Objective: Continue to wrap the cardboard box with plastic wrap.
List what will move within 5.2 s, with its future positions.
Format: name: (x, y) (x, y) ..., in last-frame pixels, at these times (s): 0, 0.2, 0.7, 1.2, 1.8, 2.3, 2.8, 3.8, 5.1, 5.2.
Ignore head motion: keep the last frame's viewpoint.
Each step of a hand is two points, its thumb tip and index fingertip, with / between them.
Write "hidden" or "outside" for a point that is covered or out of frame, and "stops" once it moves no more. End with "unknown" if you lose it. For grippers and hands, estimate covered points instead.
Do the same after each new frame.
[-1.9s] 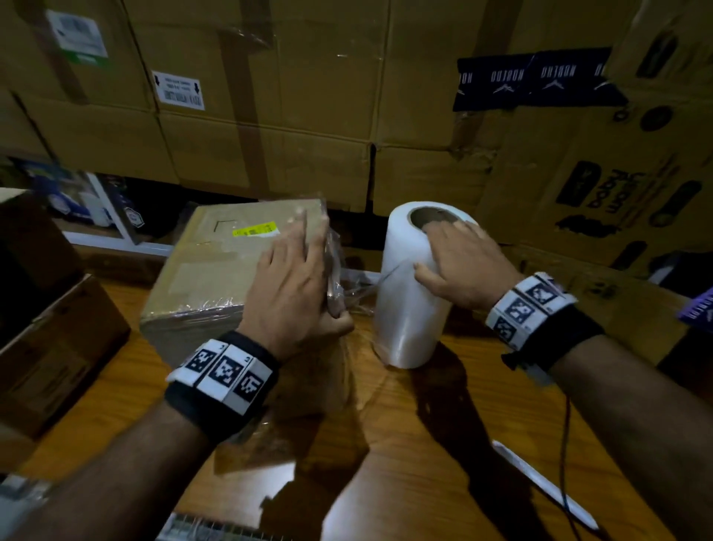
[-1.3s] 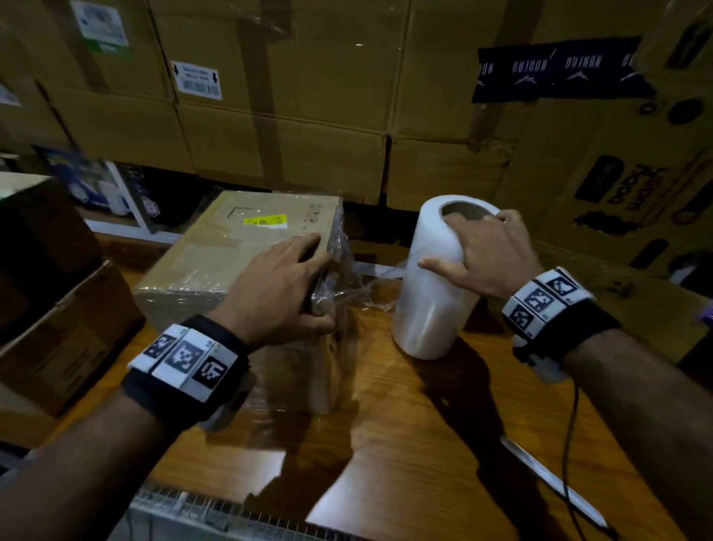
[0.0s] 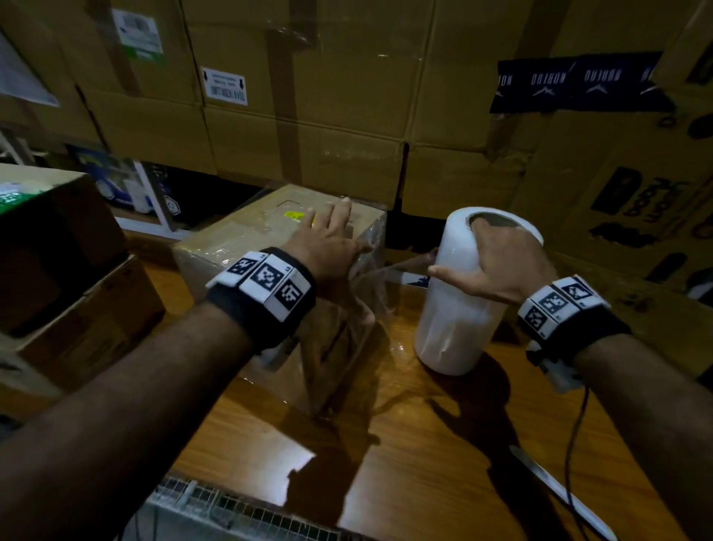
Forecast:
cardboard box with yellow sticker: (290, 284) (291, 290) (305, 308) (301, 311) (283, 316) (266, 308) (270, 304) (261, 297) (267, 293) (255, 289)
roll of plastic wrap: (468, 292) (468, 292) (458, 297) (465, 304) (461, 306) (446, 305) (425, 299) (411, 306) (409, 295) (410, 294)
left hand: (374, 318)/(370, 234) (346, 315)/(364, 243) (297, 337)/(343, 273) (372, 311)/(373, 245) (436, 316)/(369, 256) (370, 336)/(348, 260) (268, 349)/(309, 276) (370, 304)/(315, 258) (220, 313)/(247, 239) (310, 318)/(311, 236)
right hand: (433, 266)/(480, 240) (447, 264)/(473, 236) (426, 266)/(480, 261) (440, 275)/(471, 257) (450, 279)/(468, 267) (444, 290)/(460, 266) (406, 266)/(453, 265) (401, 272)/(422, 267) (382, 259)/(434, 263) (383, 258)/(431, 262)

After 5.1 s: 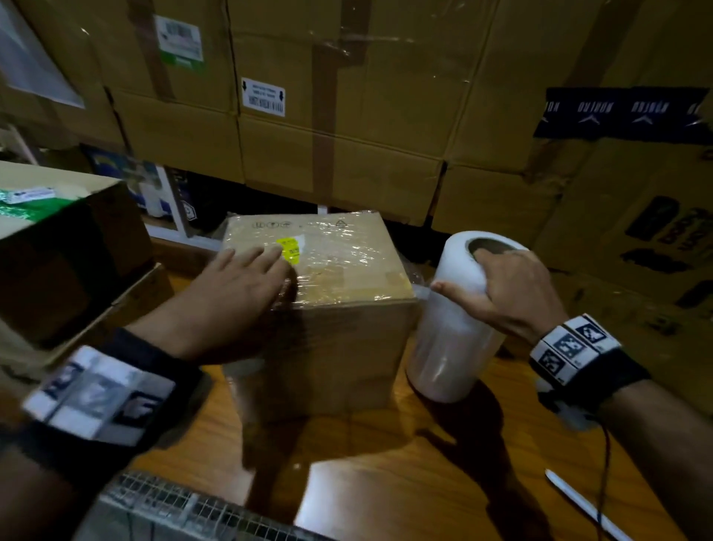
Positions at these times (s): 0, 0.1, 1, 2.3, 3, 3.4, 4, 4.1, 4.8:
cardboard box with yellow sticker: (317, 312) (309, 308) (325, 301) (306, 310) (321, 306) (311, 302) (297, 316) (294, 306) (318, 311)
roll of plastic wrap: (461, 318) (463, 317) (467, 304) (461, 300) (447, 298) (447, 299) (453, 293) (449, 294) (437, 304)
left hand: (270, 332)/(299, 256) (367, 340)/(367, 255) (367, 356)/(372, 273) (393, 337)/(369, 273) (258, 343)/(307, 272) (438, 307)/(410, 259) (400, 337)/(375, 275) (374, 340)/(363, 269) (315, 338)/(334, 263)
right hand: (436, 281)/(485, 285) (437, 280)/(481, 284) (463, 289)/(490, 274) (459, 280)/(475, 258) (436, 265)/(465, 257) (459, 280)/(468, 266) (437, 273)/(475, 261) (428, 275)/(466, 261) (431, 262)/(456, 270)

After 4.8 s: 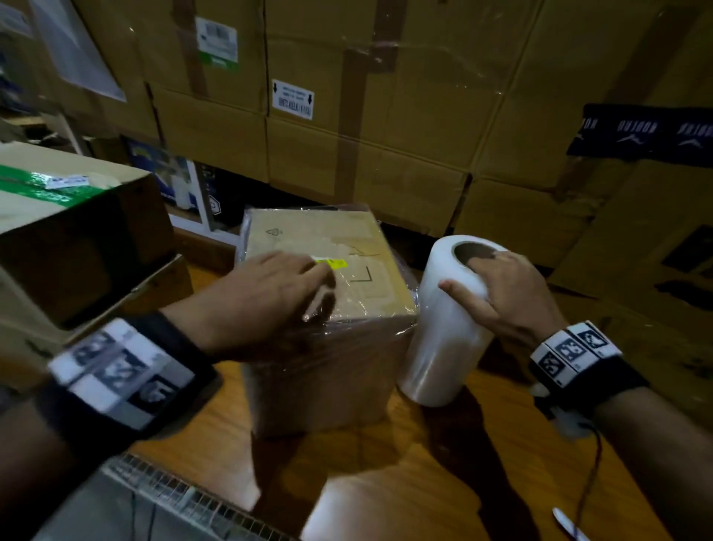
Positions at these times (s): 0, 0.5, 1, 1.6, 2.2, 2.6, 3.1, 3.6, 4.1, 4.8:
cardboard box with yellow sticker: (325, 318) (307, 313) (309, 313) (293, 304) (286, 302) (313, 310) (288, 302) (294, 308) (316, 316) (283, 307)
left hand: (320, 345)/(345, 270) (404, 355)/(395, 308) (320, 368)/(347, 278) (410, 336)/(402, 263) (385, 336)/(358, 268) (277, 365)/(319, 289) (419, 320)/(377, 279) (364, 347)/(353, 268) (251, 361)/(303, 278) (403, 316)/(389, 280)
right hand: (446, 278)/(472, 288) (437, 293)/(472, 273) (449, 296)/(481, 288) (447, 289)/(460, 269) (451, 293)/(467, 265) (444, 284)/(479, 279) (443, 300)/(452, 276) (442, 302)/(470, 286) (439, 265)/(483, 280) (454, 299)/(459, 268)

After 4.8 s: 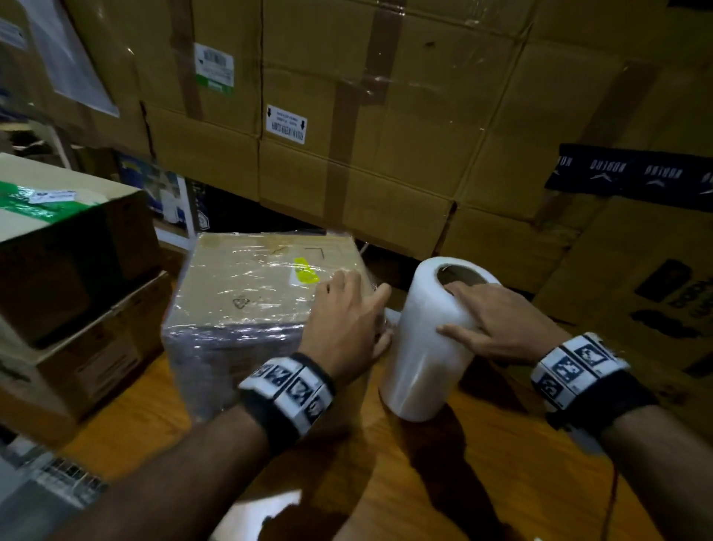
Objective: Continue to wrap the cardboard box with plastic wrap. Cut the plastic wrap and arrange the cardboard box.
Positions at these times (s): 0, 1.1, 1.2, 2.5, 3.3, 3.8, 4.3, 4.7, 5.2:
cardboard box with yellow sticker: (267, 329) (279, 337) (284, 337) (252, 318) (262, 316) (268, 314) (272, 313) (269, 314) (267, 316)
white utility knife: outside outside outside outside outside (504, 500) (475, 501) (475, 505) (465, 497)
left hand: (387, 341)/(374, 304) (219, 371)/(281, 298) (269, 374)/(303, 290) (347, 356)/(323, 326) unknown
right hand: (437, 324)/(443, 293) (402, 305)/(446, 320) (408, 318)/(442, 314) (398, 309)/(431, 302) outside (494, 495)/(485, 498) (468, 494)/(447, 490) (470, 501)/(461, 495) outside/(459, 499)

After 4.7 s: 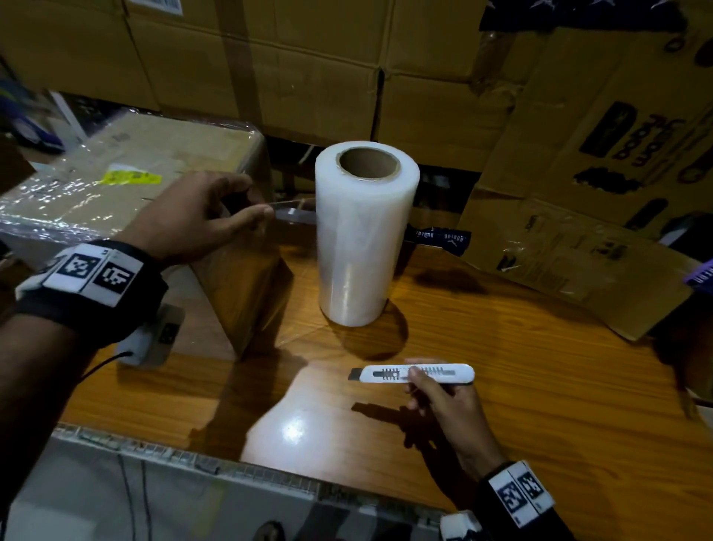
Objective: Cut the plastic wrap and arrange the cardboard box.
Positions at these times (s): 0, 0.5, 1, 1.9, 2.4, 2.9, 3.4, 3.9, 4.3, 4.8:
cardboard box with yellow sticker: (154, 223) (149, 225) (146, 228) (149, 223) (145, 219) (145, 222) (141, 221) (140, 220) (131, 215) (127, 214)
white utility knife: (414, 374) (400, 367) (348, 270) (319, 250) (305, 235) (305, 232) (299, 253) (310, 313) (304, 292) (279, 235)
left hand: (269, 209)/(264, 216) (268, 202)/(261, 212) (268, 201)/(256, 211) (259, 195)/(246, 212) (254, 192)/(238, 209) (253, 193)/(239, 212) (255, 196)/(240, 212) (249, 202)/(234, 207) (230, 200)/(214, 210) (229, 196)/(215, 211)
right hand: (412, 372)/(406, 369) (407, 408)/(403, 372) (346, 284)/(348, 280) (321, 274)/(322, 278) (310, 268)/(311, 270) (311, 266)/(313, 265) (302, 279)/(305, 285) (310, 329)/(316, 331) (308, 317)/(308, 318) (288, 263)/(293, 268)

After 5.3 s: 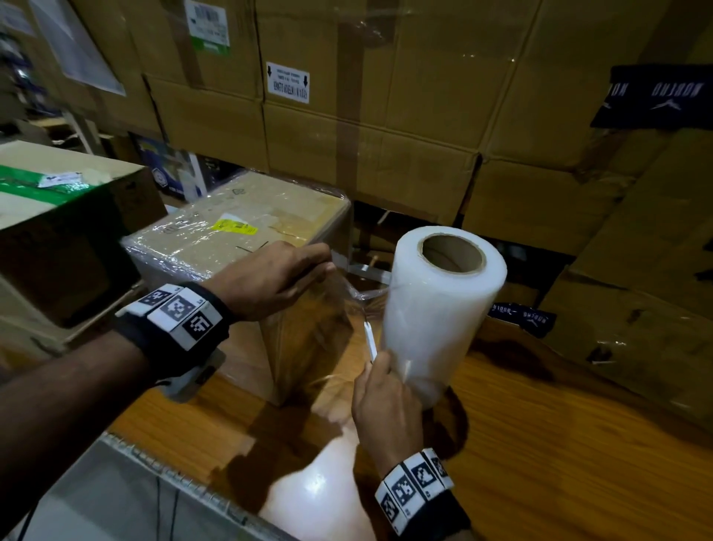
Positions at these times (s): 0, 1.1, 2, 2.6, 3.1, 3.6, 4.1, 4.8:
cardboard box with yellow sticker: (247, 277) (235, 269) (219, 268) (201, 272) (205, 269) (197, 271) stops
white utility knife: (371, 344) (363, 323) (351, 368) (335, 324) (331, 321) (329, 306) (325, 323) (332, 363)
left hand: (334, 266)/(317, 275) (309, 264)/(294, 273) (297, 269)/(286, 278) (272, 274)/(252, 282) (285, 272)/(289, 271) (295, 274)/(277, 285) (297, 279)/(278, 289) (285, 274)/(277, 283)
right hand: (366, 362)/(370, 361) (354, 344)/(354, 348) (347, 385)/(355, 385) (326, 342)/(329, 352) (322, 340)/(323, 353) (321, 323)/(324, 332) (314, 344)/(323, 343) (323, 379)/(335, 374)

